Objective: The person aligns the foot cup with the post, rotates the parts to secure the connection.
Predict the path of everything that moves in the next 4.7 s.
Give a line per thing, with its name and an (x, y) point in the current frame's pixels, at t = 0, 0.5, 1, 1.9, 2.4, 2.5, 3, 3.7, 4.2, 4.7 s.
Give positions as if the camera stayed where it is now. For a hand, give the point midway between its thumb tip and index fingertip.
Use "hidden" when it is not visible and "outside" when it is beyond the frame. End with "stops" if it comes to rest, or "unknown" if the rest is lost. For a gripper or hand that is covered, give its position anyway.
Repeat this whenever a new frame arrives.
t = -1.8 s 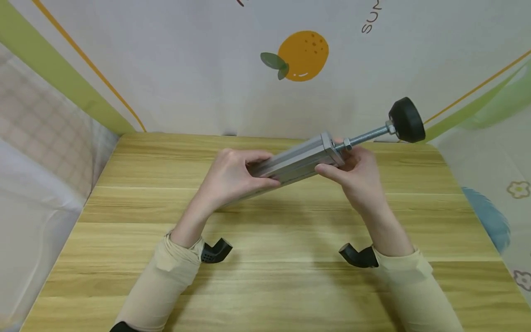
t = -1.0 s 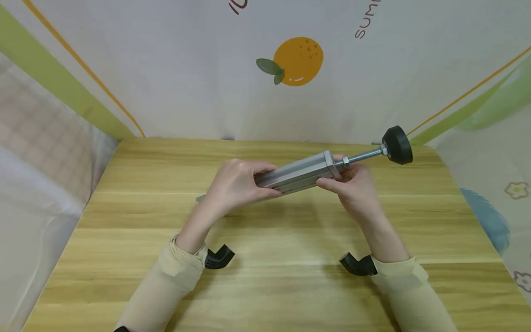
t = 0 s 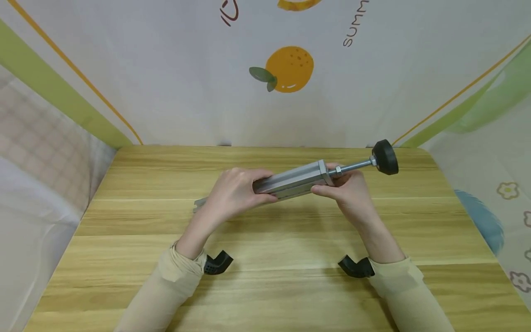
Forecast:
silver aluminum post: (267, 187) (266, 190) (264, 192) (262, 194) (258, 194) (257, 196) (256, 200) (253, 203) (252, 205) (252, 208)
black foot cup with threaded rod: (374, 160) (375, 163) (375, 164) (376, 166) (382, 172) (382, 172) (378, 177) (370, 187) (365, 187) (363, 191)
left hand: (272, 191) (275, 189) (283, 191) (283, 186) (281, 188) (281, 189) (283, 195) (287, 203) (285, 204) (284, 209)
right hand: (309, 179) (310, 180) (309, 182) (308, 184) (313, 189) (314, 190) (318, 196) (314, 200) (309, 197) (308, 201)

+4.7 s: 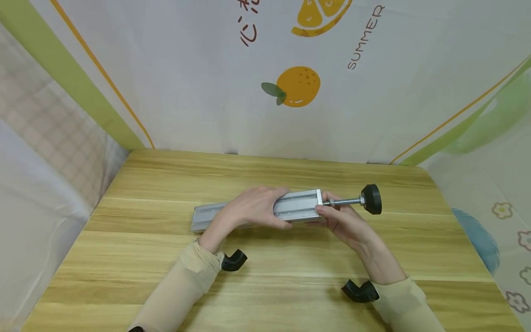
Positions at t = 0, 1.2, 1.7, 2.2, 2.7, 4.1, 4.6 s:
black foot cup with threaded rod: (363, 200) (363, 202) (362, 203) (359, 202) (358, 204) (348, 218) (346, 223)
right hand: (311, 207) (312, 208) (310, 207) (309, 206) (317, 219) (352, 208) (349, 217)

